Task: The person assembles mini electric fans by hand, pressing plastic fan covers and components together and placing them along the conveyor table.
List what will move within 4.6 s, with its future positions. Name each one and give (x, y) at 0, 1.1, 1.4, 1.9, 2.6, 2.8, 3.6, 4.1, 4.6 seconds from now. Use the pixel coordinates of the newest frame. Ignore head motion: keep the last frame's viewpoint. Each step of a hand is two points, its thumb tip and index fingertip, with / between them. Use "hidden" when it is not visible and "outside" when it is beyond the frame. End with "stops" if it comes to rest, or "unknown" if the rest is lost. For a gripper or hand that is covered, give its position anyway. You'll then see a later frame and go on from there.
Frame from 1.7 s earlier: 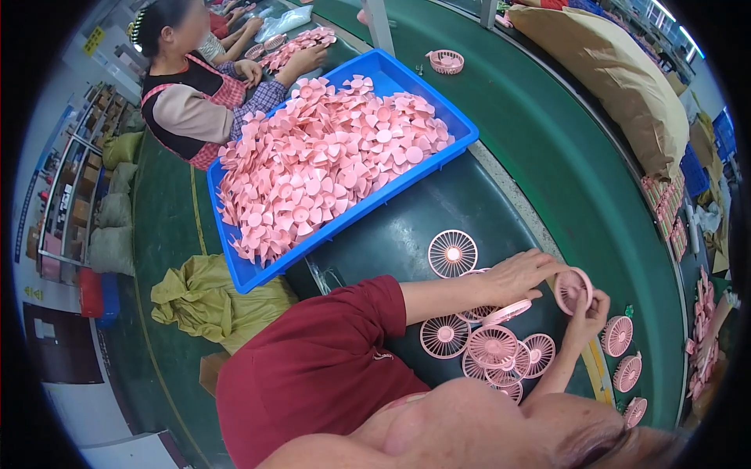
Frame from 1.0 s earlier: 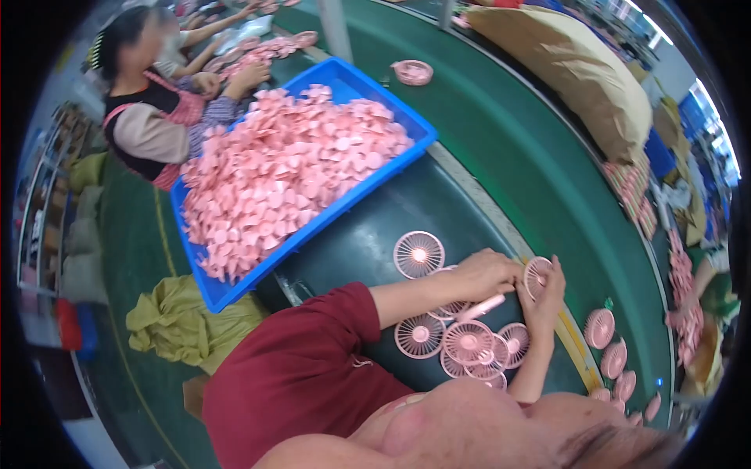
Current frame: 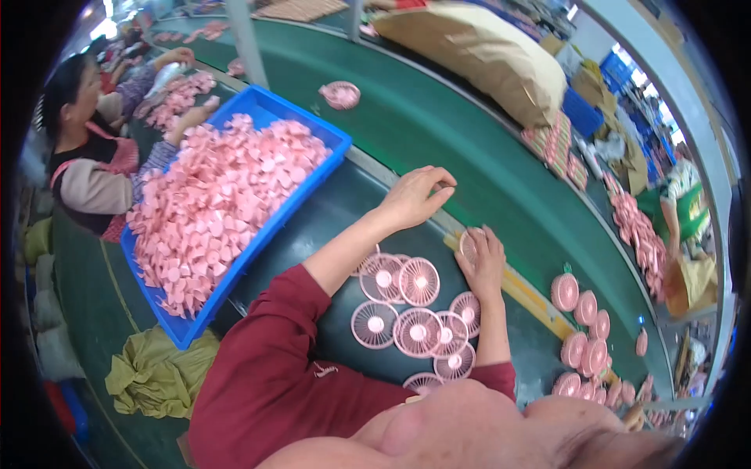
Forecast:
pink fan cover: (473, 246) (471, 241) (504, 247) (473, 266) (513, 248) (553, 265) (570, 275) stops
pink fan housing with blades: (341, 95) (405, 140) (460, 195) (461, 260) (508, 245) (553, 268) (567, 277) stops
pink fan cover: (424, 385) (424, 385) (424, 385) (424, 385) (424, 385) (424, 385) (424, 385) (426, 386) (427, 369)
pink fan cover: (447, 334) (447, 334) (447, 334) (447, 334) (447, 334) (447, 334) (461, 307) stops
pink fan cover: (467, 314) (467, 314) (467, 314) (467, 314) (467, 314) (467, 314) (479, 310) stops
pink fan cover: (418, 332) (418, 332) (418, 332) (418, 332) (418, 332) (418, 332) (430, 301) (433, 307) (433, 307)
left hand: (450, 190)/(449, 183) (397, 119)/(388, 113) (446, 174)/(448, 174) (429, 209)/(450, 219) (456, 241)/(456, 222) (439, 304)/(454, 288) (438, 337)/(467, 313) (403, 406)/(433, 391) (430, 363)/(431, 355)
right hand: (456, 257)/(472, 231) (451, 255)/(466, 231) (465, 249)/(495, 222) (418, 266)/(452, 230) (482, 221)/(490, 209) (527, 242)/(550, 242) (504, 290)/(512, 283) (509, 292)/(513, 286) (513, 291)/(515, 286)

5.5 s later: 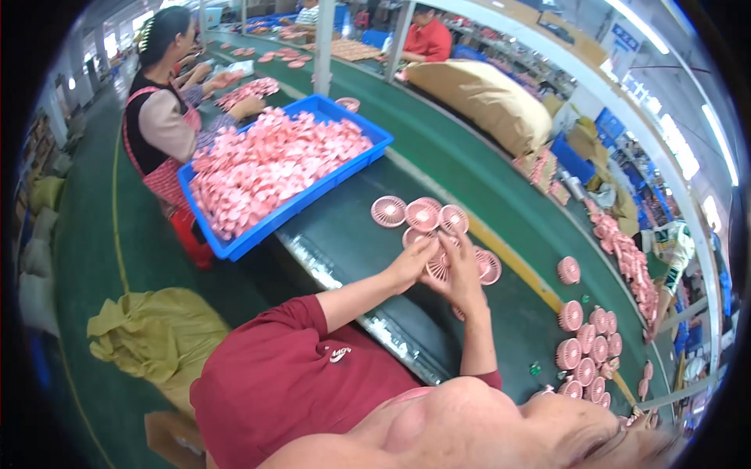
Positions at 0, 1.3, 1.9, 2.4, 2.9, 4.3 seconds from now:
pink fan cover: (441, 260) (511, 263) stops
left hand: (434, 243)/(447, 241) (468, 340)/(474, 348) (463, 339)/(469, 346) (459, 339)/(467, 345) (460, 339)/(465, 346) (467, 344)/(472, 350)
right hand: (423, 277)/(440, 235) (498, 265)/(519, 252) (492, 262)/(515, 250) (491, 261)/(514, 250) (490, 261)/(514, 250) (497, 264)/(518, 252)

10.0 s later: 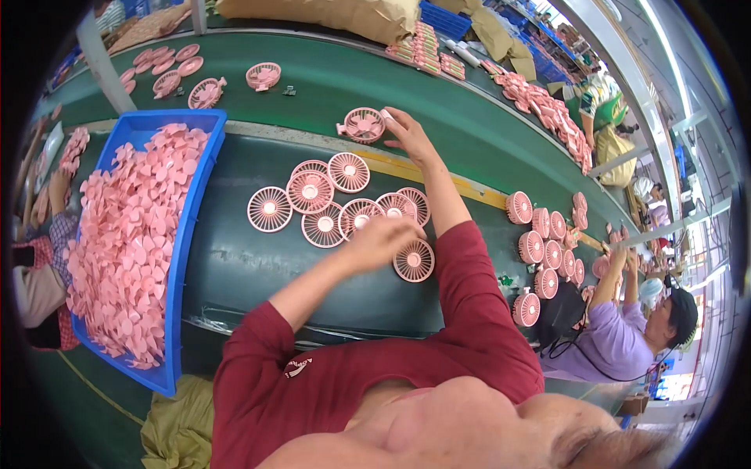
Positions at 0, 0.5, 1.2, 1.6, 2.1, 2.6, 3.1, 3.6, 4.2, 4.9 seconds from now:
pink fan cover: (391, 121) (413, 149) (435, 136) (438, 148) (442, 143) (507, 144) stops
pink fan housing with blades: (364, 125) (367, 131) (368, 142) (397, 149) (418, 142) (506, 145) stops
pink fan housing with blades: (263, 76) (263, 76) (263, 76) (263, 76) (263, 76) (299, 83) (318, 100) (353, 138) (353, 154) (436, 141)
pink fan cover: (349, 171) (349, 171) (349, 171) (349, 171) (349, 171) (349, 171) (349, 172) (386, 141) (379, 149) (447, 140)
left hand: (412, 237)/(417, 235) (358, 123)/(354, 115) (354, 129)/(354, 121) (352, 124)/(373, 128) (381, 150)/(368, 124) (320, 100)/(322, 78) (332, 88)/(334, 82) (350, 116)/(355, 116) (356, 146)/(356, 136) (369, 144)/(371, 131)
right hand: (382, 121)/(383, 110) (391, 159)/(405, 131) (364, 162)/(388, 121) (353, 173)/(371, 127) (390, 137)/(375, 119) (419, 140)/(433, 119) (347, 201)/(343, 166) (365, 171)/(389, 117) (372, 162)/(365, 135) (432, 138)/(450, 128)

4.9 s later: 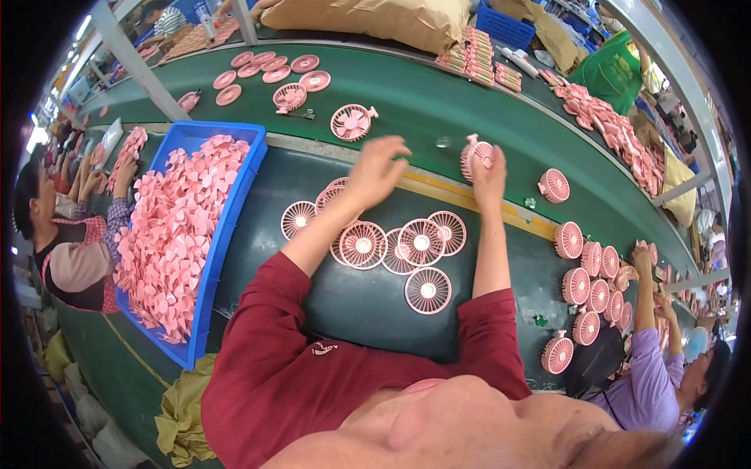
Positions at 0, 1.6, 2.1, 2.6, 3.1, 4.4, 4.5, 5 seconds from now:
pink fan housing with blades: (475, 161) (566, 192) stops
pink fan cover: (482, 161) (569, 191) stops
pink fan housing with blades: (351, 122) (381, 163) (394, 171) (396, 168) (466, 158) (524, 163) stops
pink fan cover: (421, 242) (398, 166) (406, 170) (406, 166) (472, 160) (527, 161) stops
pink fan housing with blades: (290, 97) (290, 97) (290, 97) (290, 97) (290, 97) (391, 167) (392, 178) (389, 178)
pink fan cover: (445, 233) (445, 233) (445, 233) (445, 233) (445, 233) (408, 167) (392, 175) (389, 177)
left hand: (400, 165)/(402, 150) (372, 149)/(391, 139) (397, 173)/(393, 154) (388, 159)/(387, 142) (418, 174)/(419, 153) (363, 143)/(389, 144) (360, 146)/(391, 151) (363, 155)/(382, 151)
right hand: (473, 157)/(493, 146) (372, 181)/(388, 161) (412, 164)/(406, 147) (398, 174)/(409, 144) (459, 151)/(481, 138) (389, 177)/(410, 167) (374, 196)/(395, 175) (370, 193)/(387, 153)

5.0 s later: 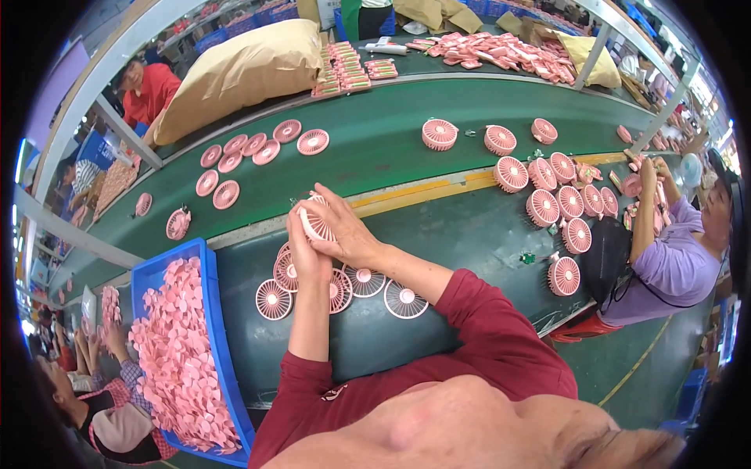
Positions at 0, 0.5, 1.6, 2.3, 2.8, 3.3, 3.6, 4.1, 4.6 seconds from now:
pink fan cover: (312, 142) (312, 142) (338, 130) hidden hidden hidden hidden hidden hidden
pink fan cover: (286, 130) (286, 130) (286, 130) (309, 117) (319, 120) (322, 181) (316, 216) stops
pink fan cover: (265, 152) (265, 152) (265, 152) (265, 152) (265, 152) (338, 190) stops
pink fan cover: (253, 144) (253, 144) (253, 144) (253, 144) (253, 144) (301, 192) (295, 210) stops
pink fan cover: (230, 162) (230, 162) (230, 162) (230, 162) (230, 162) (230, 162) (267, 149) (320, 174) hidden
pink fan cover: (236, 144) (236, 144) (236, 144) (236, 144) (236, 144) (236, 144) (236, 144) (294, 133) (373, 170)
pink fan cover: (211, 156) (211, 156) (211, 156) (211, 156) (211, 156) (211, 156) (211, 156) (271, 152) (336, 177)
pink fan cover: (207, 183) (207, 183) (207, 183) (207, 183) (207, 183) (207, 183) (207, 183) (278, 172) (329, 203)
left hand: (289, 214)/(304, 201) (304, 219)/(303, 205) (332, 243)/(327, 234) (330, 249)/(325, 240) (334, 250)/(330, 240) (331, 247)/(325, 238) (330, 248)/(325, 243) (331, 245)/(324, 241) (322, 247)/(316, 242)
right hand: (311, 242)/(305, 202) (316, 217)/(310, 194) (334, 135)/(340, 118) (307, 127)/(315, 112) (320, 126)/(322, 112) (337, 188)/(314, 184) (288, 155)/(282, 146) (299, 156)/(298, 143) (338, 165)/(340, 159)

